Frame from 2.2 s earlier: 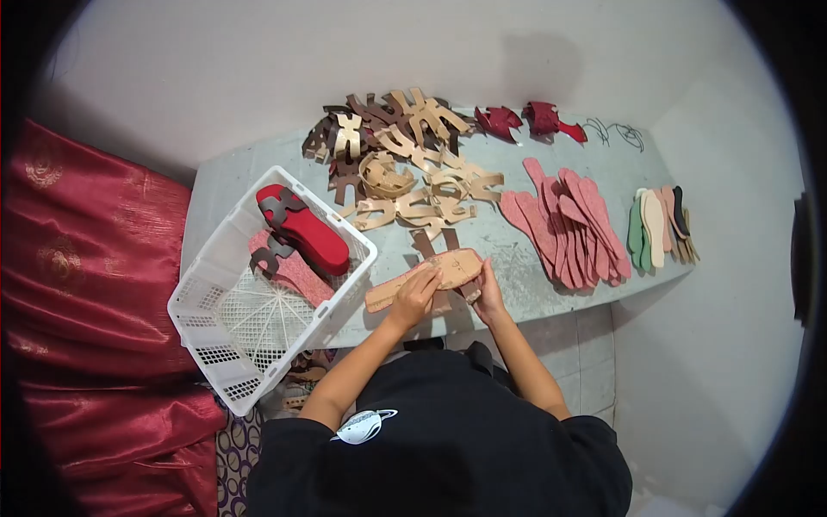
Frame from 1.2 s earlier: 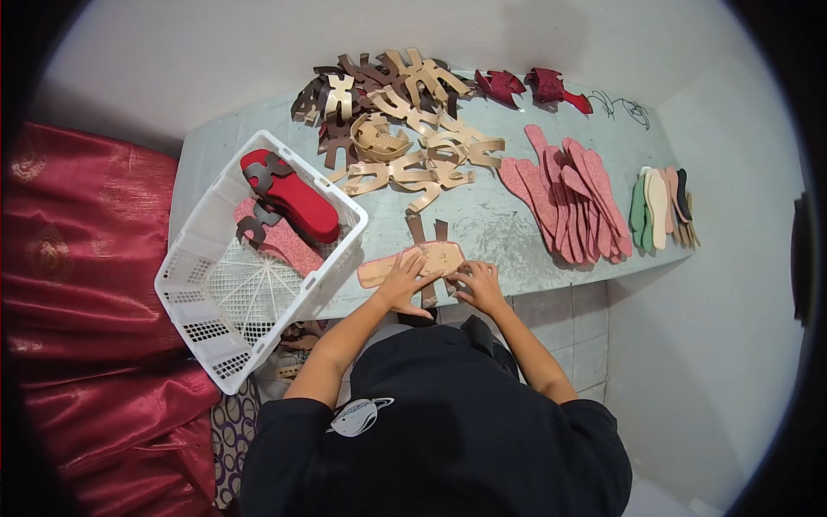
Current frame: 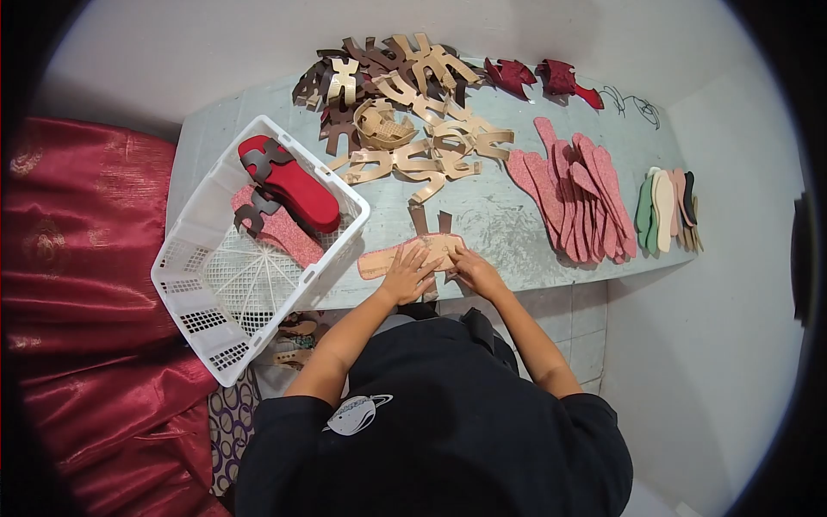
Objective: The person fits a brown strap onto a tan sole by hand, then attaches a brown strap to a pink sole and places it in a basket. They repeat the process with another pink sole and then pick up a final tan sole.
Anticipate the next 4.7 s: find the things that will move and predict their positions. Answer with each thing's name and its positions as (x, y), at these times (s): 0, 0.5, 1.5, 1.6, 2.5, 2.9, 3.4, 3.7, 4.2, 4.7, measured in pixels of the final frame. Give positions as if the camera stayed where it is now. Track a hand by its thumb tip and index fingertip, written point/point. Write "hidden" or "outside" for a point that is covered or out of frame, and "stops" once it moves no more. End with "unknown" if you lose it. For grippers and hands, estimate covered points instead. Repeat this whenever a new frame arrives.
left hand: (431, 282)/(441, 261) (431, 284)/(440, 260) (431, 284)/(438, 256) (431, 281)/(437, 253) (440, 222)/(445, 205) (449, 223)/(449, 222) (448, 240)/(449, 238) (447, 249)/(449, 242) (441, 254)/(448, 244) (441, 260)/(447, 248)
right hand: (457, 275)/(453, 268) (452, 263)/(454, 255) (450, 261)/(475, 226) (450, 260)/(483, 222) unknown

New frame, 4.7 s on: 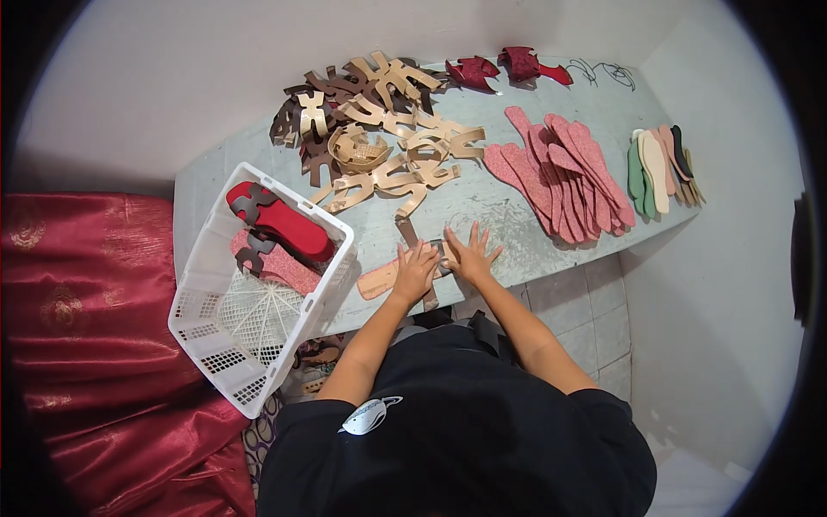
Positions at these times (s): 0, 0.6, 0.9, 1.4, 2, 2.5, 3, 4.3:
left hand: (435, 268)/(439, 256) (434, 275)/(438, 257) (433, 276)/(437, 259) (397, 249)/(382, 228) (411, 237)/(405, 225) (415, 257)/(418, 252) (415, 269)/(421, 260) (423, 306)/(422, 263)
right hand: (447, 268)/(450, 228) (443, 267)/(438, 239) unknown

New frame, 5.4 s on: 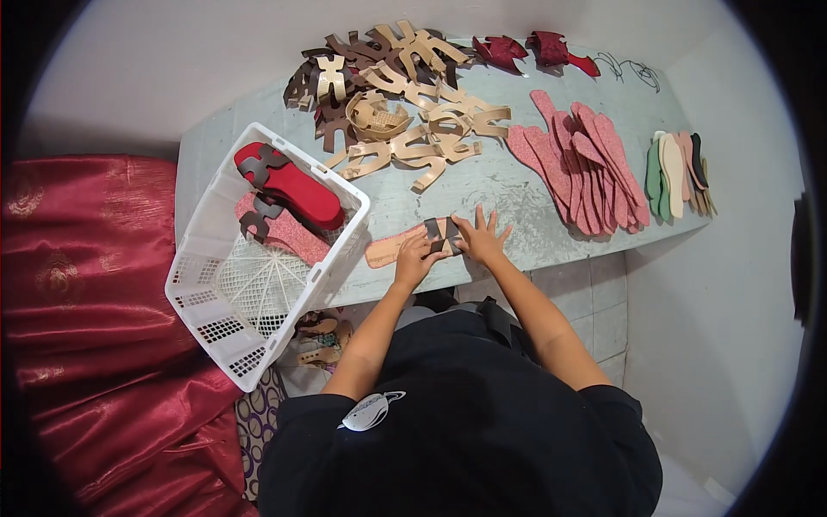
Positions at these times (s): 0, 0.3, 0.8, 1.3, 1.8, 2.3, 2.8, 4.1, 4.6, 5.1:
pink sole with tan underside: (413, 242) (413, 240) (413, 240) (413, 240) (413, 241) (414, 240) (414, 238) (415, 225) (430, 221) (376, 233)
brown H-shaped strap: (442, 235) (442, 234) (442, 235) (442, 234) (441, 234) (443, 234) (442, 234) (445, 222) (447, 196) (383, 205)
left hand: (443, 257)/(437, 247) (442, 253)/(437, 245) (443, 252)/(429, 228) (441, 254)/(431, 245) (440, 255)/(432, 244) (440, 255)/(432, 245) (442, 259)/(439, 233) (443, 234)/(452, 220) (441, 198)/(441, 196) (372, 206)/(379, 201)

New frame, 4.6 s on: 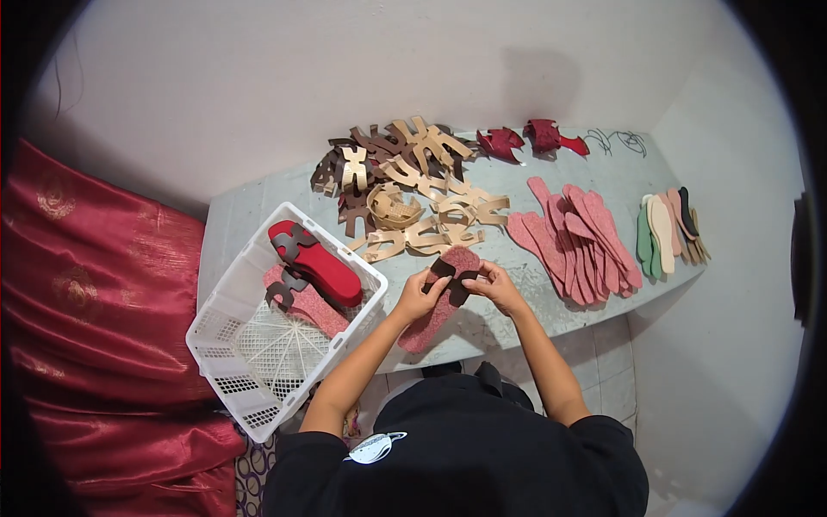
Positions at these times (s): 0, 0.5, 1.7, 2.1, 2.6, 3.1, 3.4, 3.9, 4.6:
pink sole with tan underside: (439, 299) (398, 306) (335, 314) (341, 312) (341, 320) (322, 318) (284, 302) (291, 294) (292, 299)
brown H-shaped strap: (454, 278) (404, 283) (331, 291) (335, 290) (335, 298) (313, 298) (265, 284) (276, 279) (272, 282)
left hand: (448, 279)/(449, 278) (392, 284)/(398, 281) (309, 293)/(319, 289) (290, 284)/(317, 278) (291, 297)/(311, 286) (297, 302)/(293, 290) (253, 287)/(253, 282) (266, 282)/(264, 278) (264, 283)/(264, 282)
right hand: (465, 287)/(462, 269) (414, 281)/(414, 268) (329, 285)/(332, 274) (333, 284)/(335, 271) (334, 294)/(336, 281) (310, 291)/(309, 280) (281, 265)/(275, 263) (278, 260)/(278, 255) (286, 263)/(284, 255)

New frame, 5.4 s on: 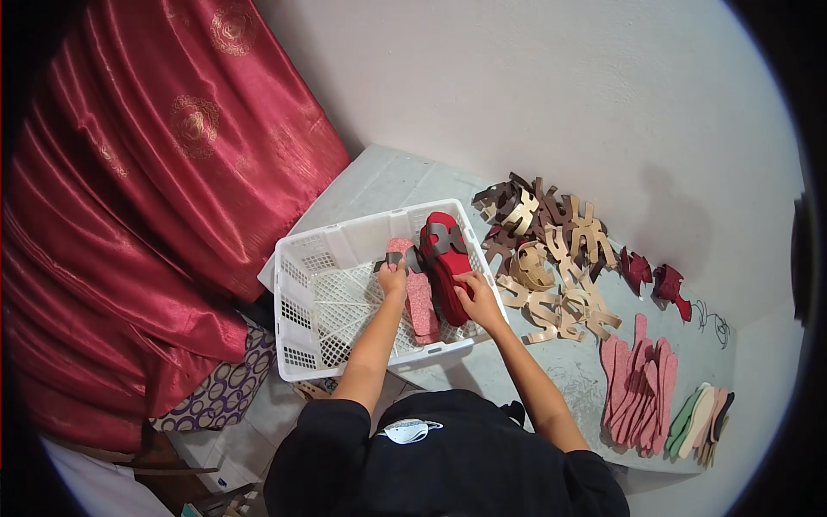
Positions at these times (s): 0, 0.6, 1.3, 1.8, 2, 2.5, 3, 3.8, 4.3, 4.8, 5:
pink speckled sole: (663, 393) (663, 393) (663, 393) (663, 393) (663, 393) (663, 393) (663, 397) (667, 401) (625, 351) (545, 287) (532, 276)
left hand: (403, 260)/(397, 263) (406, 258)/(393, 257) (395, 259)/(371, 254) (537, 280)/(527, 249) (590, 335)/(596, 307) (628, 390)/(643, 368) (621, 407)/(628, 389) (638, 403)/(636, 402) (629, 353)/(630, 347) (550, 293)/(551, 282) (537, 278)/(535, 265)
right hand: (458, 290)/(457, 278) (456, 295)/(456, 279) (466, 294)/(465, 280) (560, 311)/(565, 298) (603, 355)/(609, 346) (650, 420)/(656, 415) (655, 421)/(668, 418) (656, 416)/(667, 428) (600, 385)/(624, 393) (581, 352)/(597, 340) (581, 324)/(590, 309)

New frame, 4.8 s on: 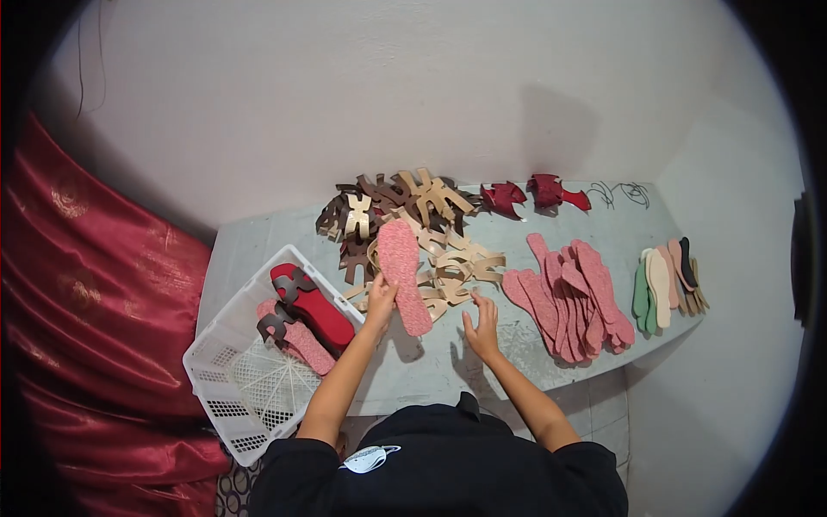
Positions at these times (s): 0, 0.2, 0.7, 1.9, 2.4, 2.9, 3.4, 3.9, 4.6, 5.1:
pink speckled sole: (403, 274) (387, 270) (384, 259) (384, 264) (381, 265) (378, 268) (382, 270) (384, 272) (384, 264) (413, 288)
dark brown H-shaped strap: hidden hidden hidden hidden hidden hidden (414, 215) (417, 195) (455, 206) (457, 266)
beige H-shaped strap: (428, 235) (428, 235) (407, 222) (395, 215) (379, 204) (379, 204) (379, 204) (379, 204) hidden hidden
left hand: (400, 282)/(398, 270) (381, 275)/(376, 263) (376, 259)/(374, 249) (374, 263)/(376, 255) (373, 264)/(373, 256) (370, 266)/(368, 257) (374, 265)/(373, 256) (377, 271)/(376, 263) (375, 260)/(376, 251) (409, 282)/(414, 267)
right hand: (466, 314)/(476, 295) (453, 288)/(455, 270) (426, 242)/(425, 229) (417, 228)/(414, 226) (413, 220)/(407, 221) (423, 217)/(416, 219) (416, 226)/(418, 222) (430, 197)/(433, 198) (469, 187)/(468, 187) (434, 240)/(439, 240)

